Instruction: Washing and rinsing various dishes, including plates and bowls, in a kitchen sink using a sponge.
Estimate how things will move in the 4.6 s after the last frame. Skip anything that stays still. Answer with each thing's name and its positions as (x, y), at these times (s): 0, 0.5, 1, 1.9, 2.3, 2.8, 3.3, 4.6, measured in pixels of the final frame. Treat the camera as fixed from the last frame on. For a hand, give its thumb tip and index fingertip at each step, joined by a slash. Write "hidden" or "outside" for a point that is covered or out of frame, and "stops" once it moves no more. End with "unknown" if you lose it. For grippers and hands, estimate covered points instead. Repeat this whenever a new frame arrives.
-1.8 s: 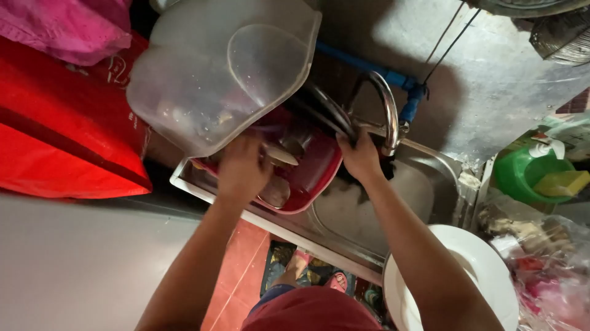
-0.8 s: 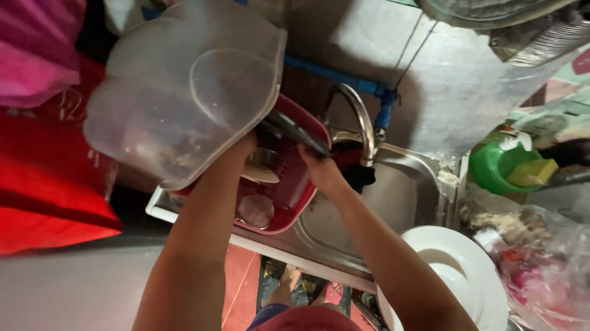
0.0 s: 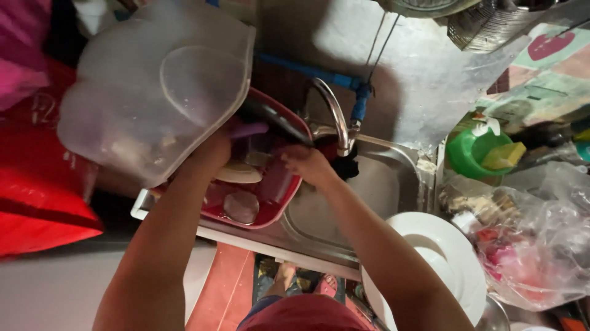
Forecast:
black round grill pan: (275, 116) (275, 116) (275, 116) (274, 113) (278, 118) (271, 122) (276, 107) (278, 97)
purple-handled utensil: (247, 131) hidden hidden (174, 118) hidden hidden hidden hidden
left hand: (225, 124)/(227, 138) (190, 139)/(193, 152) (198, 176)/(199, 184) (203, 185)/(202, 188) (203, 201)/(201, 202) (210, 178)/(206, 177) (200, 180)/(195, 176) (303, 187)/(302, 181)
right hand: (285, 158)/(284, 153) (277, 152)/(281, 146) (280, 147)/(282, 142) (296, 135)/(301, 157) (297, 139)/(309, 147) (295, 142)/(305, 127) (301, 129)/(305, 122) (334, 161)/(338, 159)

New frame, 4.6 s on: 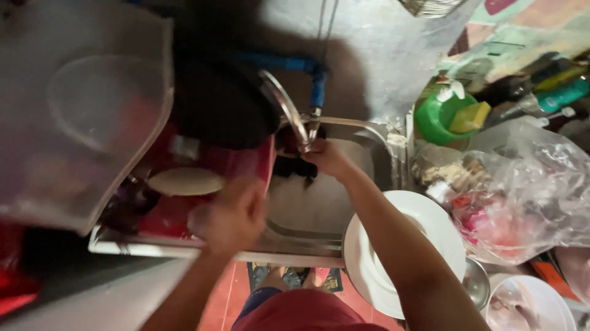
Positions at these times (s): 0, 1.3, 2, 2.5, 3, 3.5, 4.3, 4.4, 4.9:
small white saucer: (398, 244) (406, 248) (337, 174) (332, 174) (330, 172) (315, 165) (320, 154) (320, 152) (325, 153)
left hand: (266, 194)/(265, 187) (296, 160)/(292, 132) (290, 167)/(286, 142) (276, 167)/(281, 144) (274, 154)/(277, 138) (275, 149)/(274, 134) (305, 144)/(306, 143) (304, 144)/(305, 140) (308, 140)/(309, 140)
right hand: (300, 153)/(305, 149) (430, 245)/(429, 250) (358, 176)/(364, 177) (354, 176)/(359, 177) (352, 173)/(357, 174) (336, 166)/(341, 167) (306, 154)/(307, 139) (299, 159)/(297, 139) (304, 162)/(307, 157)

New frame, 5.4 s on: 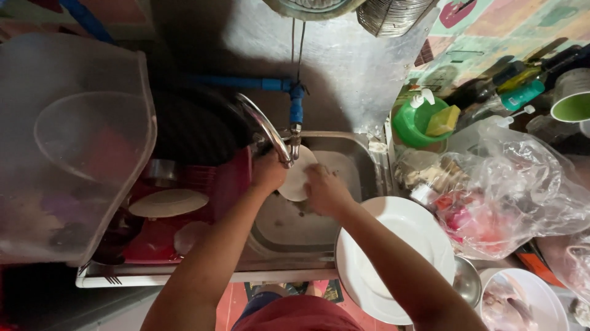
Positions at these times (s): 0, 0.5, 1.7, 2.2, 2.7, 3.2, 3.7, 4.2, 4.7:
small white saucer: (296, 173) (306, 164) (300, 174) (287, 177) (291, 175) (286, 181) (289, 180) (295, 179) (301, 178)
left hand: (284, 160)/(284, 161) (298, 140)/(293, 146) (277, 159)/(279, 155) (268, 155)/(271, 157) (272, 167)/(272, 153) (274, 159)/(271, 156) (276, 154)/(273, 157) (285, 181)/(284, 171) (288, 188)/(286, 185)
right hand: (307, 185)/(305, 172) (286, 186)/(292, 160) (284, 189)/(280, 179) (291, 201)/(292, 198) (274, 200)/(272, 192) (286, 213)/(286, 208) (306, 192)/(306, 180) (318, 160)/(310, 176) (325, 158)/(321, 170)

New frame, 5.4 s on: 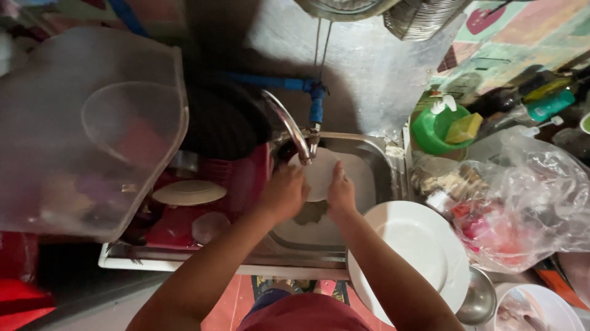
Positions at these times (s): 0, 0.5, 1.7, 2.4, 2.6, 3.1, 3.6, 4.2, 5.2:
left hand: (306, 187)/(301, 182) (310, 190)/(302, 182) (318, 207)/(311, 202) (317, 204)/(308, 202) (317, 205)/(311, 202) (304, 178)/(294, 155) (299, 176)/(293, 170) (284, 170)/(282, 154) (299, 168)/(293, 166)
right hand: (339, 158)/(335, 169) (335, 156)/(333, 167) (344, 152)/(333, 170) (342, 158)/(337, 167) (337, 157)/(332, 166) (345, 157)/(335, 164) (321, 171)/(324, 159) (309, 205)/(300, 193) (308, 180)/(304, 166)

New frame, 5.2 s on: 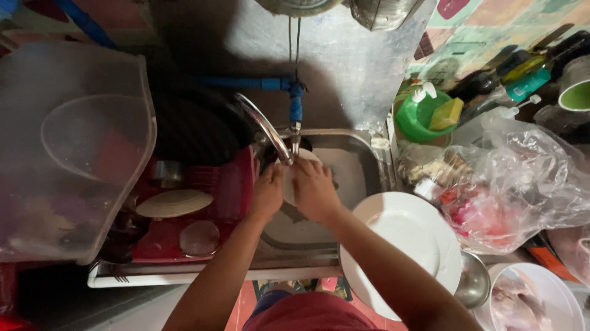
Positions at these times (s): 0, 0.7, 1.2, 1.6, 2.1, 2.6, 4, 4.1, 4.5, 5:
left hand: (286, 168)/(281, 166) (274, 167)/(271, 166) (277, 176)/(277, 163) (273, 165)/(274, 163) (269, 178)/(269, 161) (281, 180)/(279, 165) (281, 169)/(279, 165) (284, 178)/(281, 169) (277, 169)/(274, 162) (275, 176)/(275, 163)
right hand: (294, 180)/(290, 166) (287, 205)/(283, 196) (284, 197)/(279, 186) (294, 206)/(286, 198) (298, 214)/(292, 201) (288, 205)/(281, 195) (290, 194)/(284, 181) (297, 183)/(294, 168) (304, 214)/(291, 200) (282, 212)/(271, 187)

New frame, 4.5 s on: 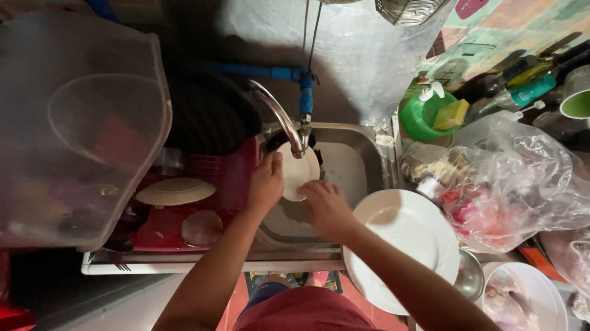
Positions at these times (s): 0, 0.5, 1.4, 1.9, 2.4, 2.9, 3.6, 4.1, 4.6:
small white saucer: (296, 171) (303, 169) (317, 174) (291, 169) (291, 170) (313, 163) (318, 158) stops
left hand: (283, 160)/(279, 153) (279, 167)/(279, 154) (295, 158)/(291, 163) (300, 156)/(295, 160) (282, 163)/(285, 169) (299, 151)/(291, 147) (298, 165)/(299, 166) (295, 159)/(298, 161) (306, 171)/(302, 162)
right hand: (309, 207)/(297, 192) (288, 204)/(278, 178) (338, 164)/(329, 172) (283, 198)/(293, 155) (282, 165)/(292, 166) (327, 148)/(330, 156) (339, 149)/(341, 156) stops

